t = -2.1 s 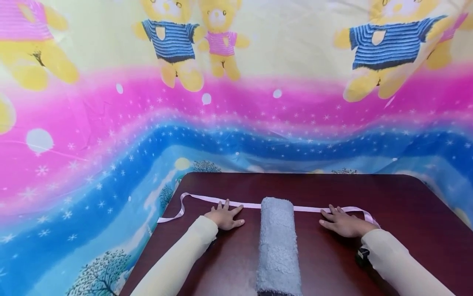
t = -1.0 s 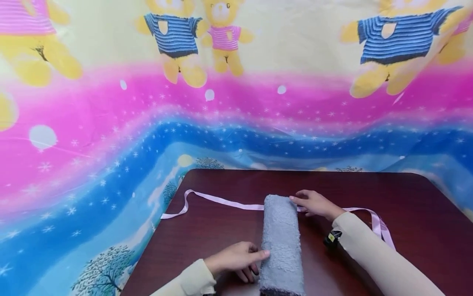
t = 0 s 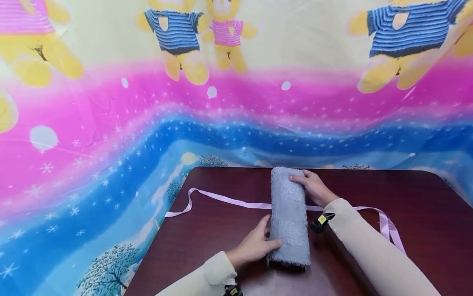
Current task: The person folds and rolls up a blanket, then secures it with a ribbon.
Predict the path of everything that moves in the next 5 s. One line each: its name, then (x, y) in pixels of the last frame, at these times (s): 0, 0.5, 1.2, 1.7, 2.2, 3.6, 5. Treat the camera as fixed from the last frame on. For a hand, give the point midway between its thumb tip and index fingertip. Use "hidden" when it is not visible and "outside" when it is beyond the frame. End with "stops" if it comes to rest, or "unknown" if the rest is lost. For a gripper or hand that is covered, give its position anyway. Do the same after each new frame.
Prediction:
rolled gray fluffy blanket: (289, 215) (289, 212) (281, 212) (286, 213) (291, 212) (293, 215) (298, 215)
left hand: (279, 230) (282, 221) (241, 203) (279, 213) (285, 203) (286, 205) (319, 242)
right hand: (292, 176) (293, 177) (343, 187) (324, 206) (302, 209) (299, 218) (300, 179)

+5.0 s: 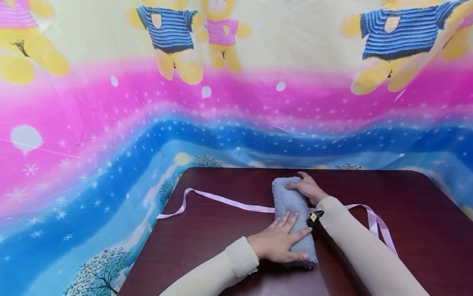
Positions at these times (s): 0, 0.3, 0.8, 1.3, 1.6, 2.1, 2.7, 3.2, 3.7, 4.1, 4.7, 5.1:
left hand: (313, 243) (313, 242) (310, 242) (310, 245) (307, 249) (303, 241) (237, 199) (232, 202) (231, 202) (229, 199) (210, 199) (194, 192)
right hand: (294, 180) (294, 183) (282, 199) (284, 200) (286, 195) (291, 189) (345, 200) (363, 211) (366, 213) (372, 205) (399, 180) (431, 164)

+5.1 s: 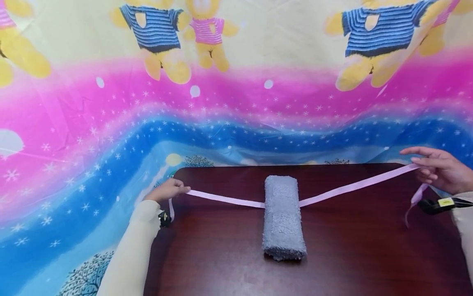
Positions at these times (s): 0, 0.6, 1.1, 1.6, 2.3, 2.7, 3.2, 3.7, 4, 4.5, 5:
pink satin ribbon: (304, 203) (303, 199) (300, 196) (295, 195) (247, 202) (285, 200) (284, 200) (285, 200) (287, 199) (289, 200) (262, 210)
left hand: (186, 192) (185, 173) (179, 171) (173, 166) (172, 164) (175, 164) (181, 165) (190, 163) (205, 166) (219, 171) (235, 184)
right hand: (410, 156) (388, 116) (337, 98) (272, 119) (203, 187) (195, 217) (198, 231) (213, 205) (216, 188) (229, 185) (237, 180)

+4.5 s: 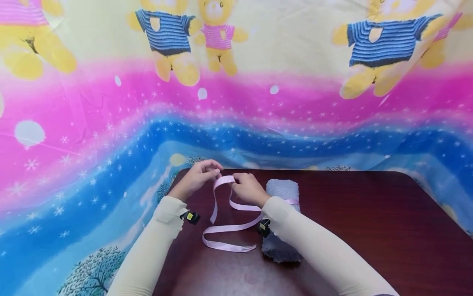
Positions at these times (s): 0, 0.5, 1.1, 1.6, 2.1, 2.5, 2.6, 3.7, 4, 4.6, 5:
pink satin ribbon: (291, 201) (264, 211) (273, 206) (285, 201) (284, 202) (282, 202) (282, 202) (278, 206) (279, 207) (282, 207) (282, 207)
left hand: (224, 172) (238, 185) (246, 193) (253, 192) (261, 194) (262, 197) (262, 197) (269, 203) (266, 207) (270, 212) (274, 210)
right hand: (233, 185) (241, 181) (255, 174) (289, 176) (325, 186) (365, 212) (372, 217) (414, 266) (407, 254) (314, 210) (300, 211)

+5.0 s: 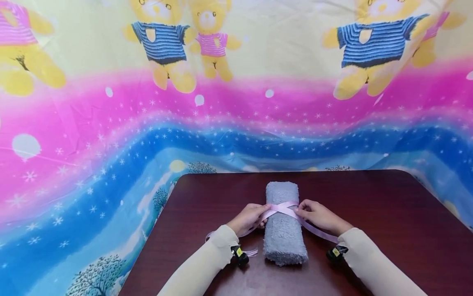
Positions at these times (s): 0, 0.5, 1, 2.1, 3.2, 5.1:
right hand: (299, 212) (297, 218) (291, 221) (289, 203) (281, 202) unknown

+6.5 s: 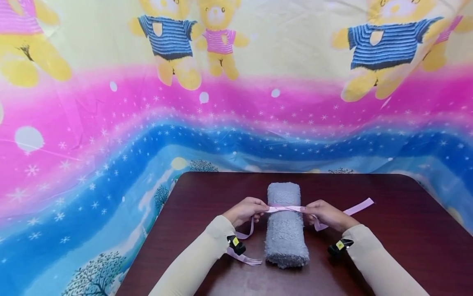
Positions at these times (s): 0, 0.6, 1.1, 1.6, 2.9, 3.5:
left hand: (271, 212) (268, 211) (260, 213) (258, 212) (281, 194) (282, 194)
right hand: (309, 216) (321, 215) (330, 218) (330, 216) (323, 206) (323, 207)

